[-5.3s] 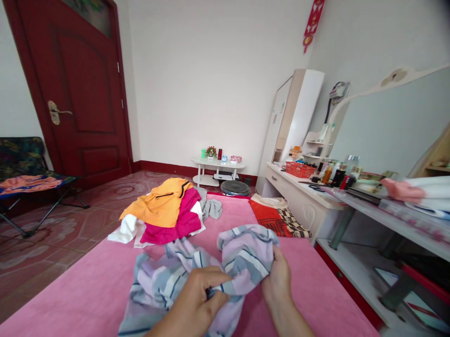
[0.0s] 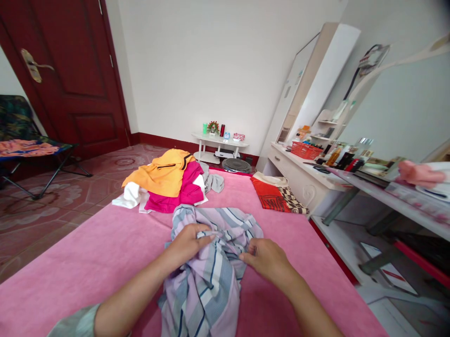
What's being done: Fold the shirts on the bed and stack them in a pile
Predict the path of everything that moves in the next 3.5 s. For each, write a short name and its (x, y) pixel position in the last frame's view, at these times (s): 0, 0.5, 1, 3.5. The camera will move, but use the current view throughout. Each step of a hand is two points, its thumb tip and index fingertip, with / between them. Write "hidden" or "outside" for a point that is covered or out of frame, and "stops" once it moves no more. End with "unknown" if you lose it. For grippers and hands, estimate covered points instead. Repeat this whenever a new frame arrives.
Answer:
lavender and gray striped shirt: (210, 267) (210, 269) (227, 244) (214, 263)
left hand: (216, 236)/(214, 242) (225, 235)/(231, 219) (239, 323)/(237, 306) (193, 217)/(191, 207)
right hand: (244, 255)/(252, 258) (238, 239)/(235, 231) (306, 212)/(306, 209) (270, 231)/(269, 220)

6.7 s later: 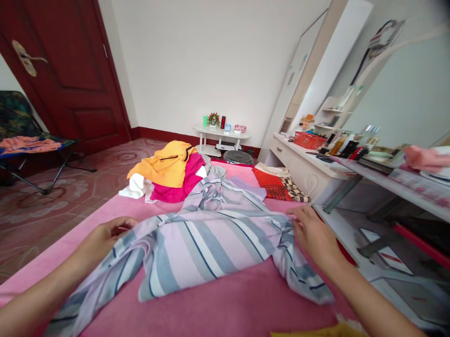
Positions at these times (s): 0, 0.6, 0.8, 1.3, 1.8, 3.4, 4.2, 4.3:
lavender and gray striped shirt: (210, 242) (226, 237) (227, 259) (224, 250) (230, 236) (232, 245) (236, 234) (233, 230)
left hand: (141, 228)/(139, 224) (166, 253)/(181, 256) unknown
right hand: (294, 221)/(285, 214) (235, 288)/(229, 294) (285, 310)/(264, 313) (256, 241)/(251, 239) (253, 242)/(248, 242) (305, 211)/(298, 206) (268, 181)/(268, 181) (269, 178)/(272, 170)

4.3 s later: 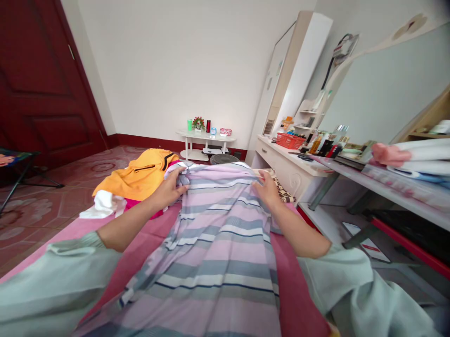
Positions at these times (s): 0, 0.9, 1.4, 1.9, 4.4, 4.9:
lavender and gray striped shirt: (219, 243) (210, 255) (221, 250) (220, 246) (208, 235) (214, 224)
left hand: (187, 187)/(186, 172) outside/(131, 290) unknown
right hand: (253, 183)/(256, 174) (283, 272)/(267, 267) (326, 267)/(314, 241) (291, 228)/(288, 228) (257, 211)/(255, 207) unknown

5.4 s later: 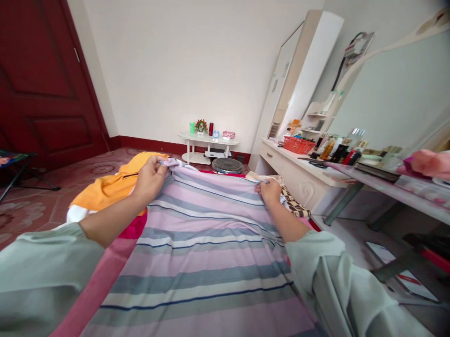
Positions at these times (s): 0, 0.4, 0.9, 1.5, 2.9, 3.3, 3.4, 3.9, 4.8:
lavender and gray striped shirt: (210, 239) (210, 240) (214, 242) (211, 278) (215, 293) (219, 294) (219, 294) (220, 255) (209, 269)
left hand: (168, 164)/(169, 161) (183, 191)/(186, 185) (192, 214)/(201, 206) outside unknown
right hand: (262, 184)/(259, 182) (240, 205)/(241, 192) (257, 209)/(254, 201) (325, 336)/(309, 308) outside outside (280, 299)/(272, 288) (290, 219)/(288, 217) (207, 267)/(207, 240)

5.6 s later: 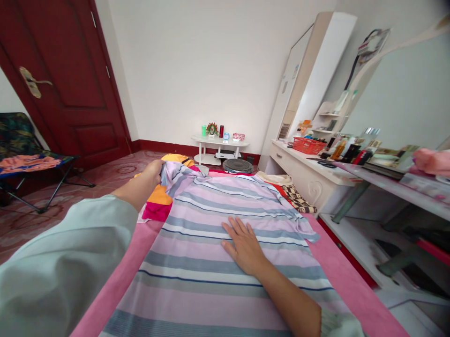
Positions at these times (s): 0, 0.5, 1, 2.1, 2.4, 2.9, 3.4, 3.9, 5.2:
lavender and gray striped shirt: (226, 243) (233, 255) (228, 260) (246, 265) (249, 269) (259, 265) (259, 251) hidden (248, 253)
left hand: (167, 158)/(173, 161) (208, 209)/(208, 195) (133, 316)/(122, 322) outside outside (236, 263)/(236, 235) unknown
right hand: (224, 242)/(223, 224) (224, 243)/(224, 224) (230, 206)/(230, 202) (246, 229)/(234, 218) outside (288, 244)/(280, 237) (310, 212)/(315, 218) unknown

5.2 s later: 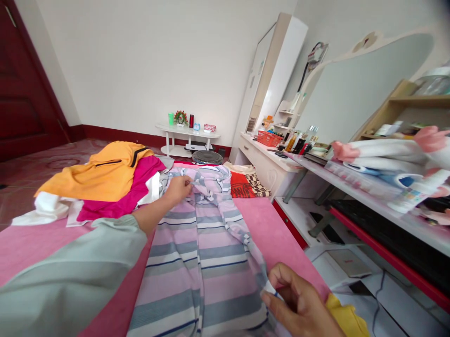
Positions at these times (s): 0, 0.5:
lavender and gray striped shirt: (202, 239) (190, 236)
left hand: (192, 186)/(195, 187) (178, 185)/(181, 179)
right hand: (263, 293)/(277, 298) (206, 319)/(201, 315)

